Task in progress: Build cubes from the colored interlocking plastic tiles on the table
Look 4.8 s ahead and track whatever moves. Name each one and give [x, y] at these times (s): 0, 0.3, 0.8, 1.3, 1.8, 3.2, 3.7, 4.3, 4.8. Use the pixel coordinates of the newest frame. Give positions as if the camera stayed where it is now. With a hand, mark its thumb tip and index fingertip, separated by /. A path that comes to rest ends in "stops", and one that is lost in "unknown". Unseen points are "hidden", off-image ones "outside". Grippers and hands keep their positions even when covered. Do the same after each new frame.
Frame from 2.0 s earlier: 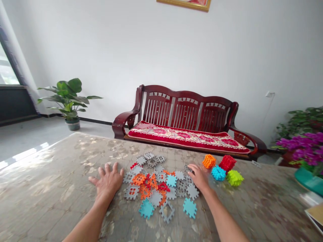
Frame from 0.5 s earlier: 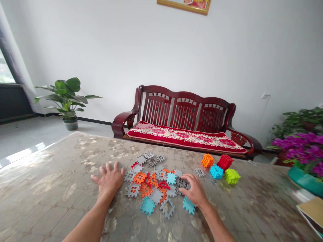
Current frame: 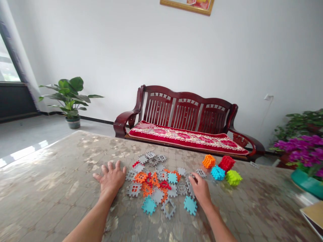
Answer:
gray cut-out square tile: [191, 177] [196, 176] [194, 176] [196, 173] [203, 174] [202, 172] hidden hidden hidden
solid gray square tile: [191, 191] [191, 191] [191, 191] [191, 191] [191, 191] [193, 187] [205, 172] stops
right hand: [191, 177]/[189, 174] [198, 177]/[198, 173] [194, 180]/[196, 173] [197, 176]/[203, 169] [202, 174]/[211, 169] [192, 191]/[194, 180] [202, 173]/[209, 167] [200, 172]/[206, 167] [190, 180]/[192, 171]

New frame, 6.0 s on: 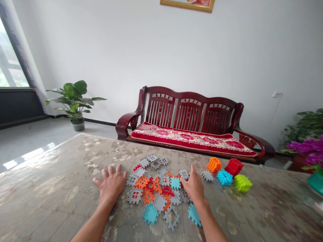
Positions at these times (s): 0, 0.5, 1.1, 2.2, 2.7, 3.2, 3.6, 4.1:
gray perforated square tile: [186, 175] [192, 175] [192, 179] [207, 174] stops
plain gray square tile: [183, 174] [191, 175] [192, 179] hidden hidden hidden hidden hidden
right hand: [183, 178]/[191, 167] [193, 178]/[199, 167] [194, 182]/[200, 171] [205, 176]/[216, 169] [206, 177]/[213, 170] [205, 175]/[213, 170] [195, 176]/[195, 169] [156, 171]/[155, 160]

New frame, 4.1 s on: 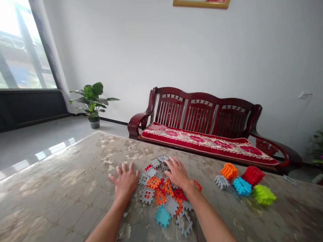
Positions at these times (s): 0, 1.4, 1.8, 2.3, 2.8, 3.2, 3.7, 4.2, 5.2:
light gray square tile: hidden [184, 168] [195, 173] [195, 175] [218, 174] [222, 179] stops
right hand: [167, 172]/[166, 161] [187, 166]/[184, 169] [201, 169]/[198, 172] [196, 178]/[198, 169] [216, 177]/[223, 170] [223, 180]/[230, 174] [222, 181]/[229, 175] [203, 179]/[200, 173] [180, 183]/[171, 177]

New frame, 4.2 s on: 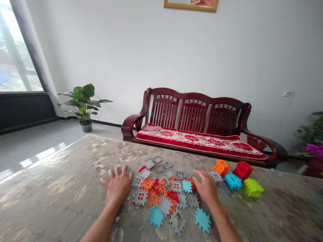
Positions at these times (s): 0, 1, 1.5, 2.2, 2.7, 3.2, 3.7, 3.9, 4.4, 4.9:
gray toothed square tile: [170, 175] [168, 176] [180, 173] [201, 182] [202, 184] [200, 181] stops
right hand: [196, 177]/[194, 172] [174, 183]/[165, 177] [180, 169]/[181, 171] [203, 182]/[203, 178] [203, 189]/[203, 177] [200, 183]/[200, 173] [181, 193]/[176, 183] [179, 191]/[176, 183] [180, 186]/[178, 186] [180, 183]/[176, 181]

